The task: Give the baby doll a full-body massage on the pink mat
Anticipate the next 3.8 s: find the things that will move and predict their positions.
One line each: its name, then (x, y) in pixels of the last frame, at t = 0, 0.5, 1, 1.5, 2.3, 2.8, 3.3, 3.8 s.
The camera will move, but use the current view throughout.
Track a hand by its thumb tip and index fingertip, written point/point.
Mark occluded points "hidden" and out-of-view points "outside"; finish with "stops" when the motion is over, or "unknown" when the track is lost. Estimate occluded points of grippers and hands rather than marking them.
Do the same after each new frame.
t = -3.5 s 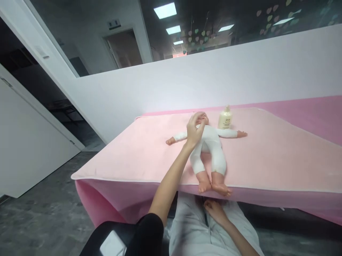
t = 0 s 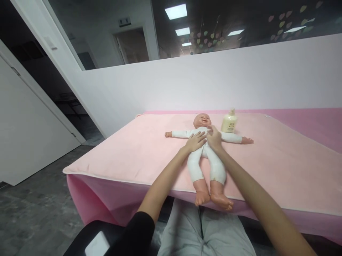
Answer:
left hand: (204, 141)/(208, 136) (191, 135)/(192, 130) (200, 144)/(210, 145) (205, 137)/(206, 131) (201, 137)/(204, 135) (207, 140)/(209, 135) (203, 134)/(202, 129) (198, 132)/(188, 130)
right hand: (210, 133)/(207, 124) (200, 141)/(195, 143) (211, 133)/(208, 131) (211, 138)/(205, 138) (209, 133)/(213, 131) (209, 138)/(202, 134) (203, 134)/(202, 128) (208, 131)/(217, 132)

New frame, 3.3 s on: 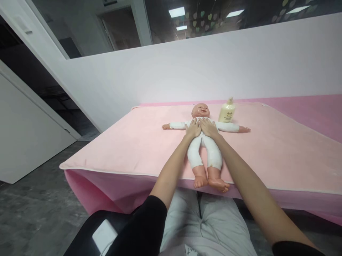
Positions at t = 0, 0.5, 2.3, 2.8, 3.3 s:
left hand: (201, 124)/(200, 120) (195, 123)/(185, 121) (169, 125)/(161, 120) (171, 124)/(166, 120) (186, 122)/(176, 113)
right hand: (200, 124)/(199, 119) (205, 121)/(214, 121) (248, 123)/(249, 123) unknown

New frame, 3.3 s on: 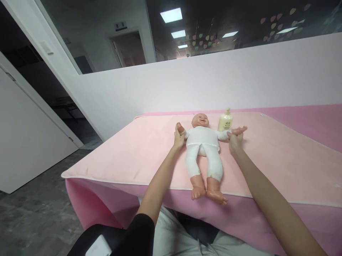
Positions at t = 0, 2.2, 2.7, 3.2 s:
left hand: (186, 132)/(177, 122) (173, 133)/(172, 131) unknown
right hand: (227, 133)/(238, 127) (237, 134)/(237, 128) (238, 134)/(237, 127) (225, 133)/(226, 122)

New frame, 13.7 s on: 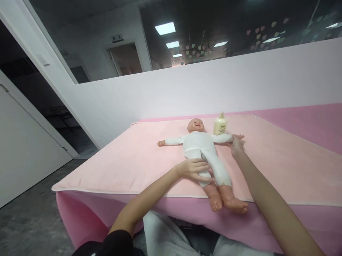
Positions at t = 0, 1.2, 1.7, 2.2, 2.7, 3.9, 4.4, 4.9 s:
right hand: (232, 136)/(237, 134) (210, 138)/(209, 139) (209, 134)/(209, 138) (209, 140)/(208, 138) (213, 142)/(212, 140) (213, 141)/(211, 139) (209, 137)/(210, 139) unknown

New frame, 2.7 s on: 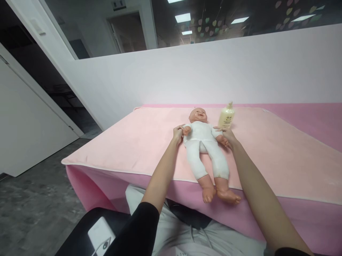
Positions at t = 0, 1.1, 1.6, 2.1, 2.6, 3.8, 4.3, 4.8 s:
left hand: (186, 129)/(183, 131) (188, 129)/(187, 126) (187, 124)/(186, 129) (187, 131)/(188, 125) stops

